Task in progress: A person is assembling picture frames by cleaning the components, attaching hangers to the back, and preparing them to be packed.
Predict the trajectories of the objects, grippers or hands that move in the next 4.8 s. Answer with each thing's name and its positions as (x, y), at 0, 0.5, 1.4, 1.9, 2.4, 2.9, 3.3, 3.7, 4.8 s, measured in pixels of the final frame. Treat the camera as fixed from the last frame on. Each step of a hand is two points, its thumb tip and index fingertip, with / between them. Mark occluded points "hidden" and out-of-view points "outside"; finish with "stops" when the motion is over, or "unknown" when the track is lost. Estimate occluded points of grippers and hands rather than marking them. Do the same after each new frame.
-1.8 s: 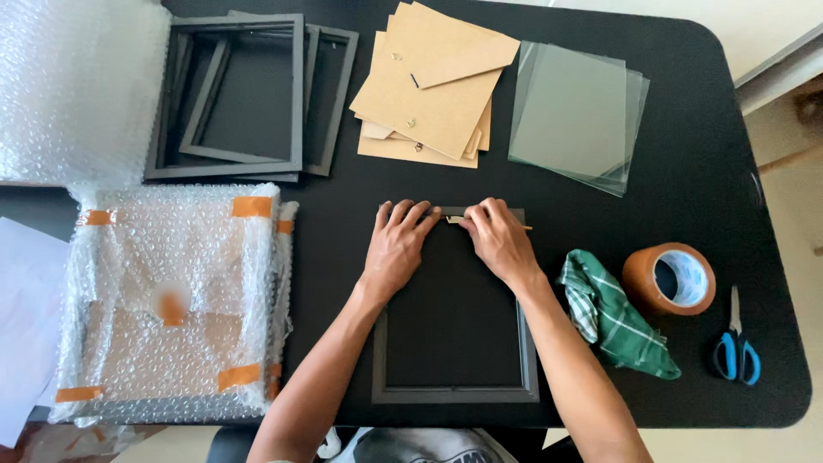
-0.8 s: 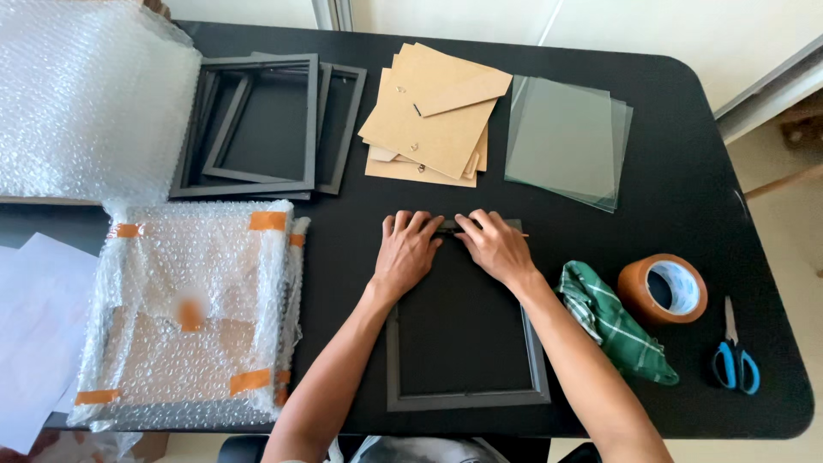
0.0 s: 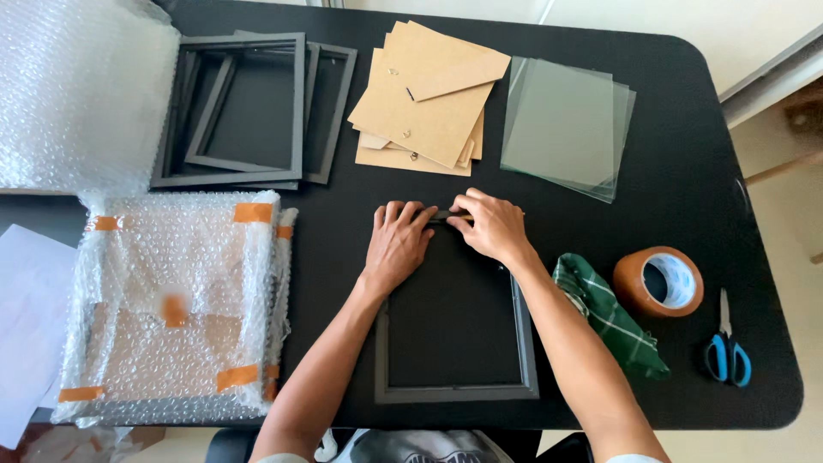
small wooden-handled blade tool: (484, 216) (488, 219) (523, 237) (545, 244) (512, 259) (508, 258) (501, 257) (500, 257) (502, 249)
left hand: (430, 235)/(434, 213) (430, 235)/(435, 211) (408, 229)/(401, 215) (379, 293)/(361, 278) (449, 271)/(453, 236) stops
right hand: (452, 221)/(456, 215) (454, 223)/(453, 211) (500, 227)/(500, 219) (528, 236)/(524, 222) (486, 255)/(486, 254) (481, 253)/(482, 252) (475, 251)/(484, 254) (473, 251)/(482, 253) (472, 245)/(472, 235)

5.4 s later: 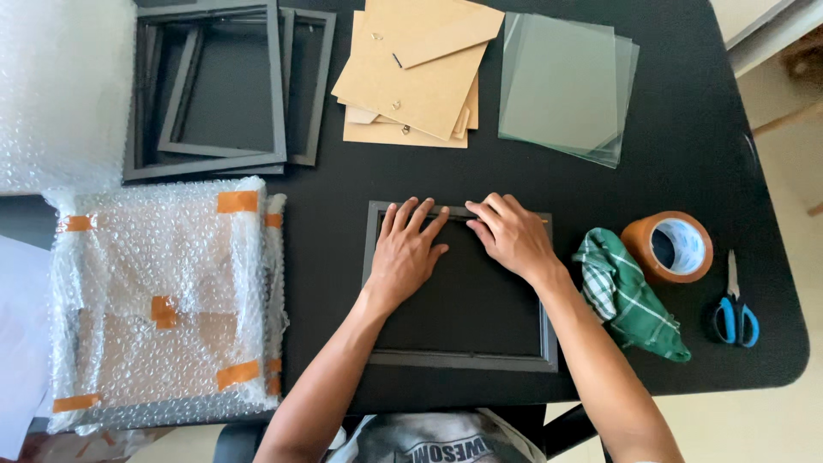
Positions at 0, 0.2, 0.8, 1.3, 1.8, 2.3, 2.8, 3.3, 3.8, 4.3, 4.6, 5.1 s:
dark gray picture frame: (459, 284) (460, 284) (459, 284) (468, 272) (441, 303) (437, 303) (436, 302) (437, 302) (438, 302) (440, 277) (449, 285) (455, 294)
small wooden-handled blade tool: (503, 217) (502, 217) (503, 217) (527, 226) (478, 220) (459, 209) (459, 207) (459, 209) (459, 209) (536, 229) (538, 256) (484, 230)
left hand: (444, 250)/(446, 215) (444, 250)/(446, 215) (444, 250)/(445, 214) (399, 295)/(364, 251) (392, 226)/(397, 211) (392, 224)/(398, 211) (393, 225)/(397, 210) (392, 223)/(397, 211) (392, 225)/(395, 209) (367, 263)/(366, 241) (397, 232)/(406, 220) (414, 231)/(421, 221)
right hand: (471, 220)/(472, 213) (470, 216)/(472, 212) (469, 215)/(472, 211) (493, 214)/(502, 204) (438, 227)/(445, 221) (422, 215)/(425, 206) (422, 214)/(424, 207) (423, 217)/(424, 206) (423, 223)/(427, 206) (505, 227)/(510, 208) (508, 257)/(521, 233) (462, 235)/(466, 234)

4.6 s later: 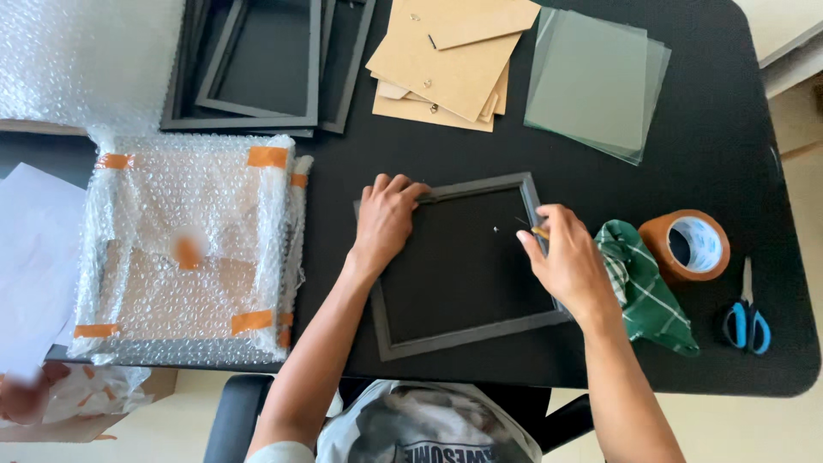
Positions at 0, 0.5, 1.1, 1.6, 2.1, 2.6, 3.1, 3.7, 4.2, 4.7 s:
small wooden-handled blade tool: (553, 238) (501, 211) (498, 213) (495, 208) (494, 208) (490, 205) (492, 205) (495, 205) stops
left hand: (415, 206)/(425, 196) (433, 206)/(440, 197) (433, 205)/(439, 195) (434, 205)/(441, 196) (434, 205)/(442, 197) (439, 217)/(442, 196) (435, 207)/(440, 195) stops
right hand: (523, 236)/(539, 214) (479, 215)/(482, 213) (477, 212)/(477, 214) (472, 207)/(475, 210) (471, 206)/(477, 206) (461, 205)/(461, 191) (460, 210)/(461, 197) (460, 203)/(461, 191) stops

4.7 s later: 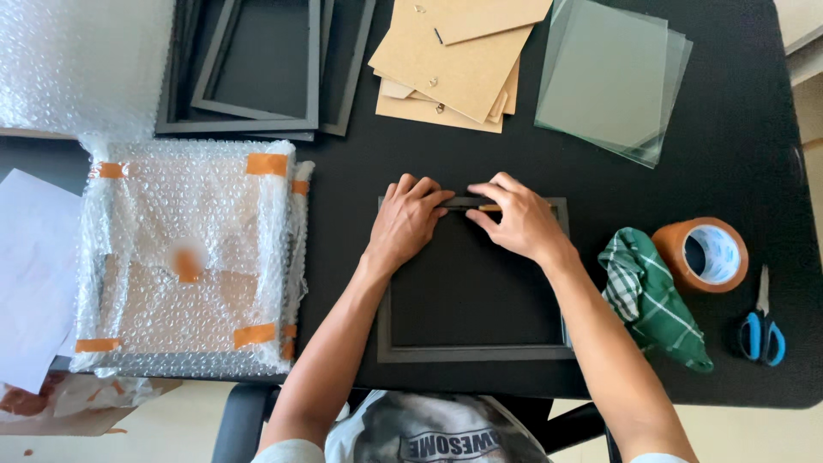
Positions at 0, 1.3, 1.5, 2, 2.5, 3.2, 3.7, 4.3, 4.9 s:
dark gray picture frame: (475, 278) (466, 255) (449, 249) (471, 298) stops
small wooden-handled blade tool: (509, 207) (532, 195) (538, 210) (571, 273) (528, 221) (520, 219) stops
left hand: (443, 213)/(449, 198) (409, 221)/(401, 201) (399, 226)/(383, 198) (441, 221)/(441, 198) (455, 227)/(462, 203) (454, 228)/(462, 201) (454, 226)/(461, 199) (453, 225)/(463, 202) (468, 221)/(462, 206)
right hand: (471, 216)/(473, 195) (493, 194)/(500, 185) (501, 204)/(510, 202) (538, 266)/(548, 249) (500, 220)/(504, 216) (491, 217)/(496, 212) (487, 212)/(495, 208) (491, 220)/(493, 217) (485, 211)/(490, 205)

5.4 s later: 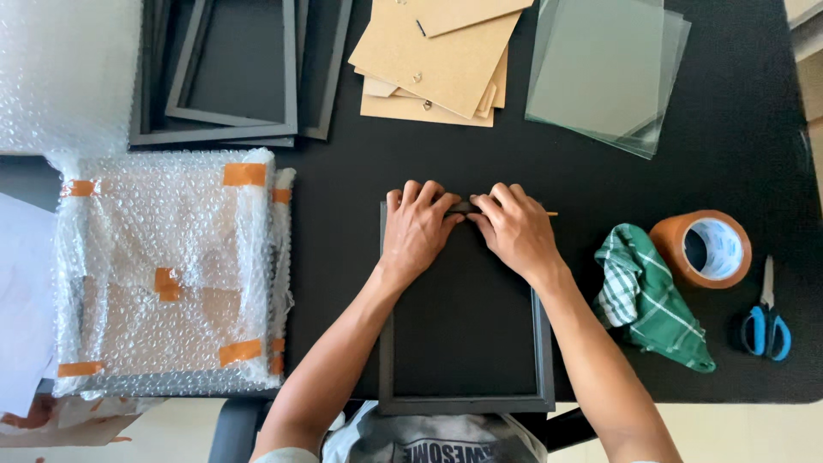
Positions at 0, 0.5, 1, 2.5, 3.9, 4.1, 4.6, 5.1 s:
dark gray picture frame: (465, 304) (467, 304) (466, 298) (473, 290) (446, 290) (449, 289) (445, 297) (454, 299)
small wooden-handled blade tool: (511, 212) (512, 211) (512, 212) (560, 208) (561, 259) (557, 259) (554, 248) (551, 207)
left hand: (458, 222)/(455, 205) (460, 221)/(454, 203) (461, 218)/(456, 205) (409, 234)/(394, 209) (429, 206)/(425, 190) (432, 200)/(424, 193) (415, 203)/(411, 199) (390, 224)/(383, 223)
right hand: (476, 215)/(478, 205) (477, 218)/(478, 205) (471, 216)/(476, 201) (529, 205)/(531, 197) (537, 260)/(546, 251) (533, 261)/(541, 257) (529, 247)/(537, 242) (519, 203)/(531, 191)

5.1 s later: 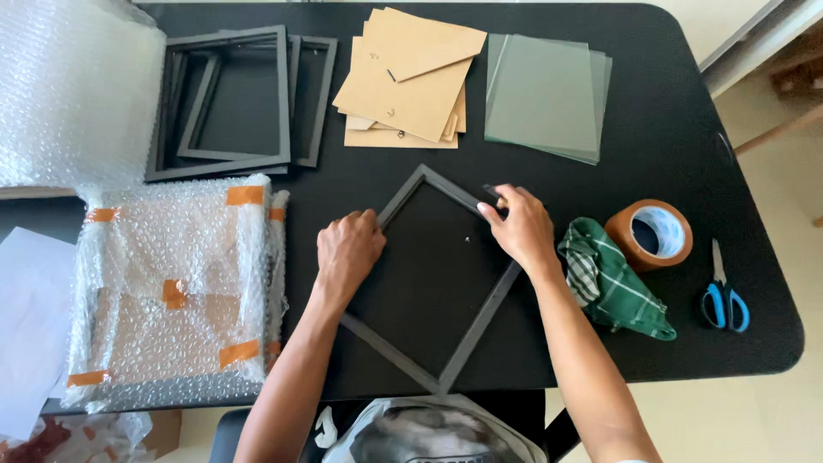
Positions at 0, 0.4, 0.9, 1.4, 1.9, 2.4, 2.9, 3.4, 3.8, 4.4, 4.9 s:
dark gray picture frame: (428, 275) (427, 289) (432, 294) stops
small wooden-handled blade tool: (513, 208) (540, 196) (559, 180) (555, 176) (548, 180) stops
clear glass pane: (541, 93) (541, 93) (541, 93) (541, 93) (535, 89) (544, 91) (546, 98) (512, 173) (456, 224) (440, 234) (435, 237)
green plaid cloth: (610, 280) (610, 280) (610, 280) (610, 280) (610, 280) (610, 280) (610, 280) (610, 280) (610, 280) (607, 247) (569, 223)
left hand: (375, 235)/(369, 234) (362, 279)/(353, 284) (367, 283)/(357, 290) (411, 223)/(395, 224) (503, 137)/(480, 125) (497, 127)/(471, 125) (499, 119)/(500, 126) (380, 164)/(426, 207) (388, 193)/(467, 183) (376, 198)/(448, 191) (375, 202)/(438, 187)
right hand: (485, 206)/(495, 196) (531, 196)/(528, 181) (546, 182)/(539, 173) (520, 183)/(522, 169) (557, 141)/(578, 137) (569, 150)/(593, 144) (601, 145)/(627, 148) (582, 213)/(576, 191) (547, 246)/(530, 229) (633, 248)/(630, 209) (603, 182)/(587, 171)

